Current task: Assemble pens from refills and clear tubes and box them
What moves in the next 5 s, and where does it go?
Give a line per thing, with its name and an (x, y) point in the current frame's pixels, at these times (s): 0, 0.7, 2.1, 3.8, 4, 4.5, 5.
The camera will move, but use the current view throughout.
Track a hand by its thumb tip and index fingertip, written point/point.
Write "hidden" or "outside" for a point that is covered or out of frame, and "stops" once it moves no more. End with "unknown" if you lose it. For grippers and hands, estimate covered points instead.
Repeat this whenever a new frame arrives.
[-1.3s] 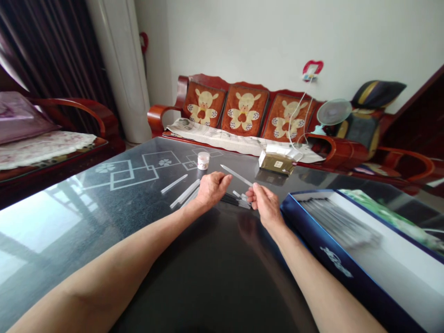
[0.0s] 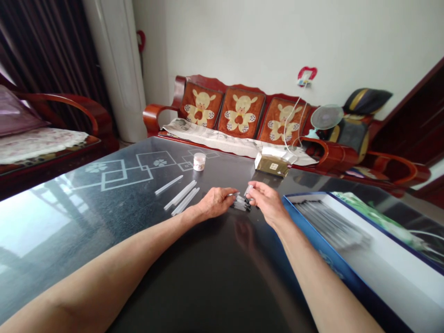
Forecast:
clear pen tube: (223, 197) (224, 200) (231, 199) hidden (341, 217) hidden hidden
clear pen tube: (169, 184) (169, 184) (169, 184) (169, 184) (169, 184) (169, 184) (176, 162)
clear pen cap: (248, 190) (239, 196) (238, 199) hidden hidden hidden hidden
left hand: (234, 197)/(238, 193) (234, 200)/(231, 207) (234, 200)/(228, 204) (227, 194)/(236, 184) (222, 183)/(227, 176) (171, 183)/(173, 180) (182, 166)/(189, 166)
right hand: (249, 188)/(248, 184) (239, 194)/(240, 190) (240, 194)/(238, 202) unknown

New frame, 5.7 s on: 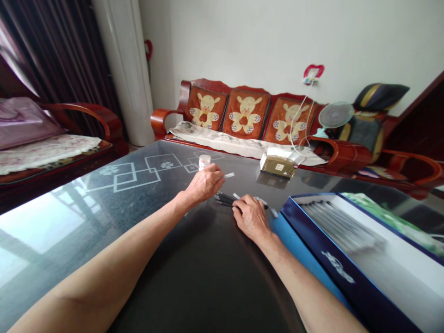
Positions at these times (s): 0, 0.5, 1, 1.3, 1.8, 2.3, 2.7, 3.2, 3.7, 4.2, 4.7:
clear pen tube: (218, 179) (205, 182) (207, 186) (211, 189) (214, 193) (217, 194) (217, 195) (220, 198) stops
black pen refill: (230, 199) (232, 197) (235, 194) (237, 195) (240, 192) hidden hidden hidden hidden hidden hidden
small pen tip: hidden hidden hidden hidden hidden hidden (257, 201) (253, 205) (247, 196) (242, 196) (241, 198)
left hand: (223, 179)/(225, 180) (223, 183)/(226, 177) (226, 189)/(226, 187) (231, 195)/(232, 191) (234, 194)/(231, 195) (228, 196)/(237, 188) (229, 196)/(237, 190) (233, 198)/(240, 194) (237, 198)/(238, 196) (238, 200)/(241, 198) (238, 201)/(238, 202)
right hand: (236, 207)/(233, 207) (241, 200)/(238, 202) (244, 200)/(238, 195) (245, 198)/(239, 196) (254, 193)/(249, 190) (257, 196)/(250, 190) (265, 205)/(259, 204) (258, 209)/(251, 209) (249, 200)/(248, 197) (244, 199)/(245, 197) (243, 200)/(243, 198)

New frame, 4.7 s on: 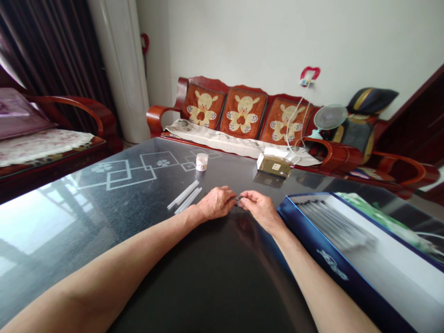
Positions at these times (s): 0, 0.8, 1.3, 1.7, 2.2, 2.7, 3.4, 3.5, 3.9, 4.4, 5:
clear pen tube: (219, 197) (222, 196) (221, 196) (221, 193) (231, 182) (223, 186) (225, 191) (227, 193) (226, 197) (225, 197) (229, 195)
clear pen cap: (271, 211) (271, 211) (271, 211) (271, 211) (271, 211) (271, 211) (260, 193) (254, 193) (249, 195) (244, 195) (241, 198)
left hand: (235, 200)/(235, 201) (237, 201)/(234, 205) (238, 199)/(237, 200) (236, 199)/(234, 204) (225, 178)/(222, 181) (228, 182)/(227, 181) (230, 192)/(236, 191) (232, 192)/(237, 192) (234, 198)/(241, 199) (235, 199)/(233, 207) (234, 201)/(231, 207)
right hand: (240, 199)/(240, 197) (242, 193)/(242, 208) (244, 199)/(240, 201) (242, 195)/(241, 207) (243, 193)/(239, 200) (230, 198)/(226, 208) (263, 198)/(257, 193) (256, 196)/(251, 192) (251, 198)/(244, 195) (246, 192)/(246, 190) (241, 196)/(244, 195)

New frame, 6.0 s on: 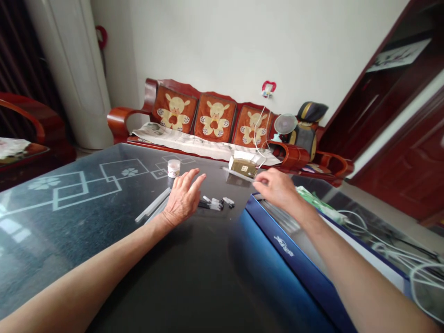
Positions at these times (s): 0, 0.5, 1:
clear pen tube: (241, 176) (285, 209) (278, 207)
left hand: (198, 191)/(205, 176) (168, 167)/(171, 162) (157, 192)/(157, 192)
right hand: (256, 184)/(255, 185) (295, 217)/(295, 222) unknown

